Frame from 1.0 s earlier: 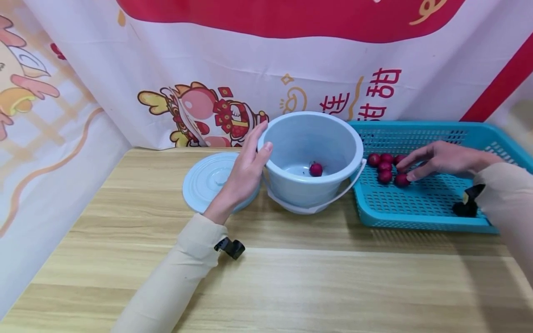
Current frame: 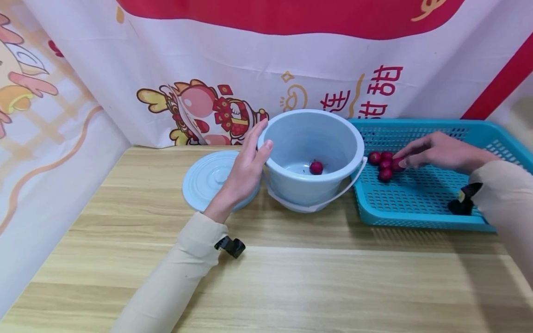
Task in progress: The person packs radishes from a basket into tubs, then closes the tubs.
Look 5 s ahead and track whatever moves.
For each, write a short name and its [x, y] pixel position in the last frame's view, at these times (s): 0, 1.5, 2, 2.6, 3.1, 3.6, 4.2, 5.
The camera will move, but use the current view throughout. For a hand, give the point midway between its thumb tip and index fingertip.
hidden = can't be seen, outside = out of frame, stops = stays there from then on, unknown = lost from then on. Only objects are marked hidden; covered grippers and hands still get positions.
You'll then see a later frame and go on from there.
small red radish: [399, 165] [340, 111] [324, 122] [321, 129] [322, 130] [311, 173] stops
right hand: [392, 161] [340, 108] [320, 119] [316, 127] [316, 128] [318, 130] [326, 121] [385, 125]

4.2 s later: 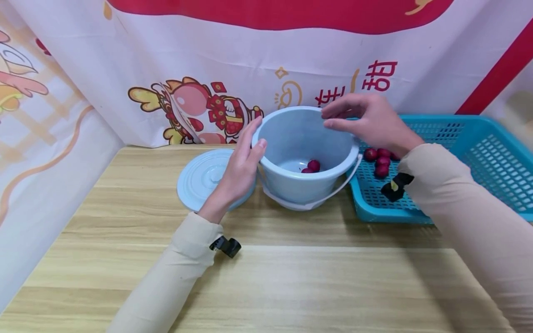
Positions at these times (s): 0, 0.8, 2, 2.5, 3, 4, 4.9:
small red radish: [397, 156] [397, 156] [397, 156] [396, 158] [397, 147] [385, 113] [343, 107]
right hand: [321, 118] [380, 122] [391, 151] [390, 156] [390, 145] [382, 108] [341, 101]

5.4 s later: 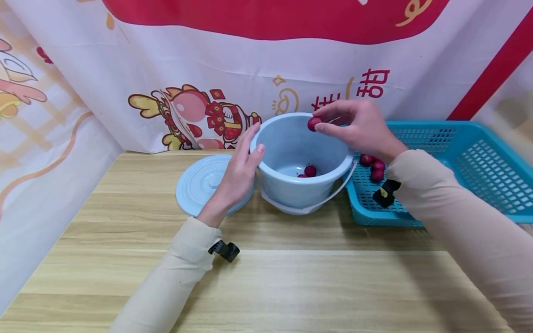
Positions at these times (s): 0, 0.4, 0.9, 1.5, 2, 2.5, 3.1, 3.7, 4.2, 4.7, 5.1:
small red radish: [315, 124] [309, 131] [309, 136] [309, 139] [309, 140] [289, 170] stops
right hand: [311, 121] [305, 128] [304, 134] [304, 138] [304, 138] [313, 124] [361, 134] [377, 154] [376, 160] stops

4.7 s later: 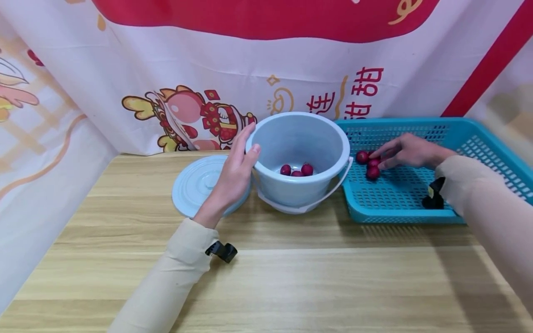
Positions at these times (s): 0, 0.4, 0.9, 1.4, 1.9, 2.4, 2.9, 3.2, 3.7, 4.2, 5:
small red radish: [374, 164] [377, 164] [374, 149] [362, 122] [338, 112] [309, 122] [299, 133] [298, 138] [299, 140] [305, 153] [315, 173]
right hand: [368, 161] [371, 162] [369, 146] [357, 119] [336, 109] [305, 120] [295, 132] [295, 137] [296, 140] [296, 140] [321, 116]

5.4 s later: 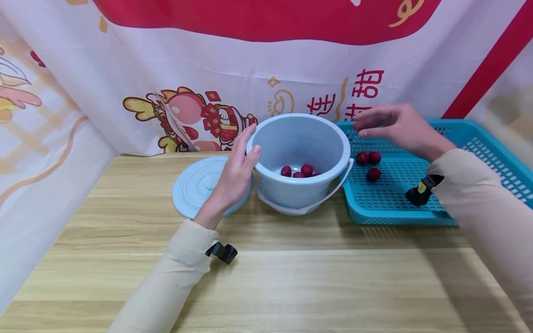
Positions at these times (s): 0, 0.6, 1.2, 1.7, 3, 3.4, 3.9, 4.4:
small red radish: [373, 175] [373, 175] [373, 174] [373, 174] [359, 118] [338, 114] [307, 126] [302, 135]
right hand: [352, 125] [370, 154] [368, 168] [366, 171] [357, 114] [337, 109] [303, 123] [298, 134]

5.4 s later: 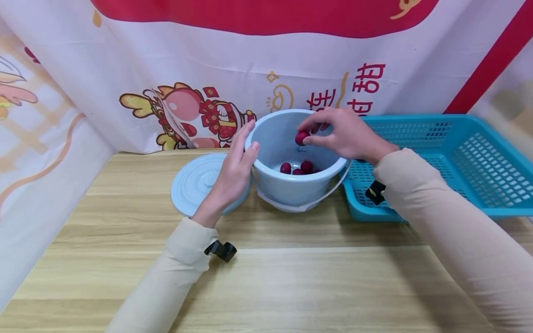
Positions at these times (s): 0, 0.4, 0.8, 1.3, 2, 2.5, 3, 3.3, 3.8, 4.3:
small red radish: [374, 155] [374, 155] [374, 155] [374, 155] [378, 158] [374, 162] [374, 164] [375, 151] [368, 129] [351, 115]
right hand: [298, 137] [298, 137] [322, 111] [364, 133] [371, 153] [372, 161] [369, 161] [369, 150] [365, 123] [350, 110]

